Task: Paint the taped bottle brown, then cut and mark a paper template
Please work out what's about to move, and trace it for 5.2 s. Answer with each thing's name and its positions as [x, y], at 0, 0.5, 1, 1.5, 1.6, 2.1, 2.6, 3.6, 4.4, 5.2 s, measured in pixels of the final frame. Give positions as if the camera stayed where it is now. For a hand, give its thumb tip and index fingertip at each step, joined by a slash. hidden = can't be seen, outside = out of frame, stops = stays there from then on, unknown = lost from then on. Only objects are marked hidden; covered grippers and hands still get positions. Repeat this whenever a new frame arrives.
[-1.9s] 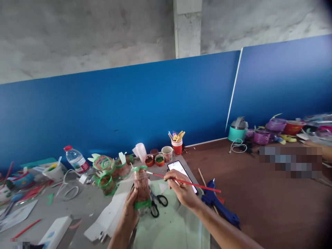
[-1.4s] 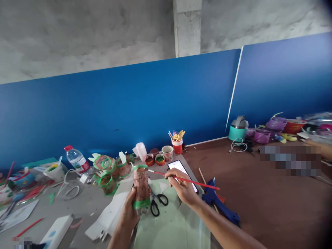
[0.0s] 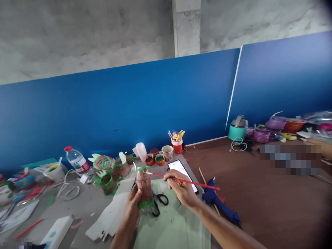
long red paintbrush: [183, 181] [183, 180] [183, 180] [181, 182] [182, 181] [179, 187] [180, 187] [180, 184] stops
left hand: [141, 188]/[143, 180] [141, 187]/[141, 179] [144, 187]/[141, 179] [143, 187]/[139, 180] [143, 187]/[138, 180] [148, 190]/[140, 181] [147, 189]/[140, 180] [144, 188]/[139, 179] [142, 187]/[138, 179] [138, 185]/[138, 178]
right hand: [169, 180]/[165, 182] [169, 179]/[165, 181] [168, 178]/[164, 181] [167, 180]/[164, 183] [168, 179]/[164, 182] [165, 185]/[161, 188] stops

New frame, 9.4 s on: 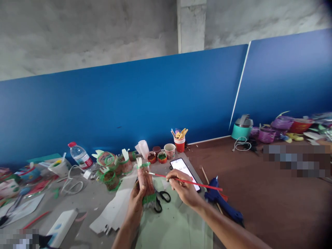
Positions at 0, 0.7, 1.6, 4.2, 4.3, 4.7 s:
right hand: [171, 179]/[168, 181] [171, 177]/[167, 178] [171, 179]/[166, 181] [168, 185]/[165, 188] stops

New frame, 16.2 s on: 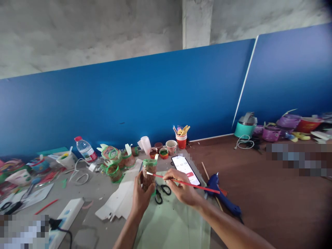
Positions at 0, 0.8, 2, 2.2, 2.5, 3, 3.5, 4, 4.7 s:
long red paintbrush: [183, 183] [183, 182] [184, 177] [183, 176] [185, 173] [185, 176] [184, 179] [188, 176] [188, 174]
right hand: [168, 178]/[165, 181] [168, 179]/[165, 182] [169, 175]/[166, 177] [168, 175]/[165, 176] [171, 171]/[167, 170] [170, 173]/[165, 174] [170, 175]/[165, 176] [172, 173]/[168, 176] [172, 171]/[169, 172]

